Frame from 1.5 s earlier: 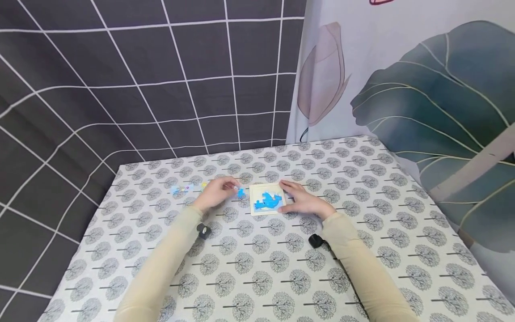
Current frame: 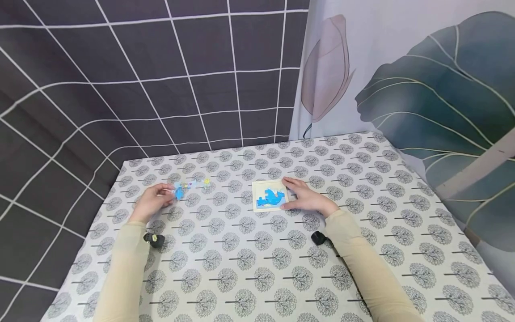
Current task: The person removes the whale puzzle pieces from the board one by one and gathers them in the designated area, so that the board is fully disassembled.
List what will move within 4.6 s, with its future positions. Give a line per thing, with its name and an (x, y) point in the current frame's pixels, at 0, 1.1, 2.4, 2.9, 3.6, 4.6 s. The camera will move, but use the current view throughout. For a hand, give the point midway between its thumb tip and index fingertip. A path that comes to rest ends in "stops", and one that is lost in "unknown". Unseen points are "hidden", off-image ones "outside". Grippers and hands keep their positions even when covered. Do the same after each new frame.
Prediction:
left hand: (175, 193) (175, 197) (178, 188) (206, 183) (243, 185) (270, 195)

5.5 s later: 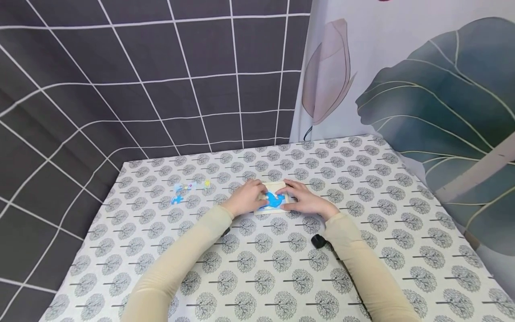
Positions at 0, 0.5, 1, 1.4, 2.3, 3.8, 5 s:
blue whale puzzle center piece: (271, 197) (272, 196) (271, 196) (270, 196) (271, 195) (198, 191) (192, 197)
left hand: (272, 198) (271, 198) (271, 198) (271, 198) (271, 196) (197, 190) (191, 197)

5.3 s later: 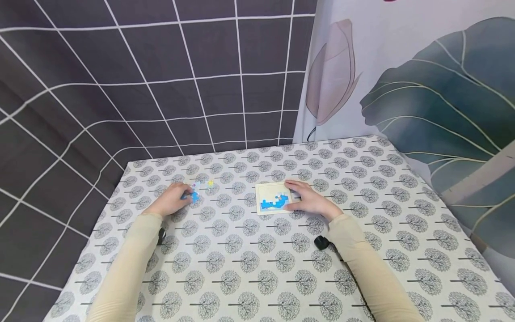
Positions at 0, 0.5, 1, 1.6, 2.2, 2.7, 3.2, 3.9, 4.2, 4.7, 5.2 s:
left hand: (195, 197) (195, 196) (194, 195) (194, 196) (204, 185) (238, 181) (267, 187) (286, 197) stops

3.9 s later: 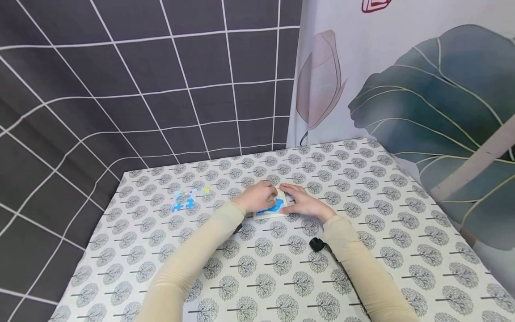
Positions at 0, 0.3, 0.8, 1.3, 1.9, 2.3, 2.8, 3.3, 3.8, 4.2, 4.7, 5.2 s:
blue and white puzzle edge piece: (279, 201) (279, 201) (279, 199) (280, 200) (279, 199) (279, 200) (279, 198) (270, 195) (243, 190) (220, 186) (208, 193) (207, 200)
left hand: (281, 200) (283, 201) (285, 201) (285, 200) (284, 200) (285, 199) (283, 198) (271, 193) (244, 187) (219, 184) (208, 191) (206, 197)

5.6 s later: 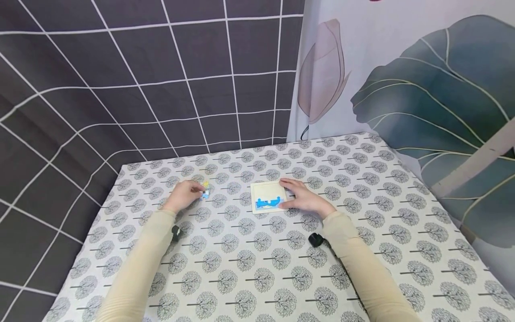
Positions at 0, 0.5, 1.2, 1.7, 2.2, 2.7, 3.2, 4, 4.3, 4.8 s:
left hand: (205, 192) (204, 192) (204, 193) (204, 192) (208, 183) (229, 183) (247, 188) (263, 200) stops

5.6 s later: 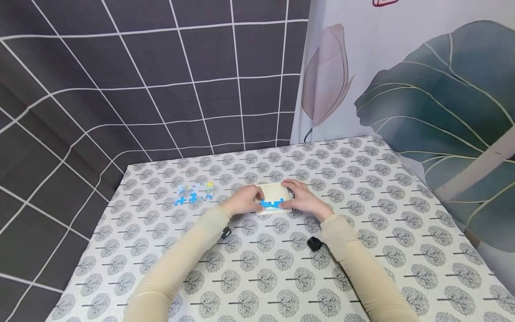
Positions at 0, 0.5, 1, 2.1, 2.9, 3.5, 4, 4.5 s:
blue whale puzzle corner piece: (264, 206) (265, 205) (264, 205) (264, 204) (252, 201) (221, 198) (191, 195) (173, 200)
left hand: (267, 205) (267, 206) (267, 205) (266, 203) (254, 197) (223, 194) (191, 190) (172, 195)

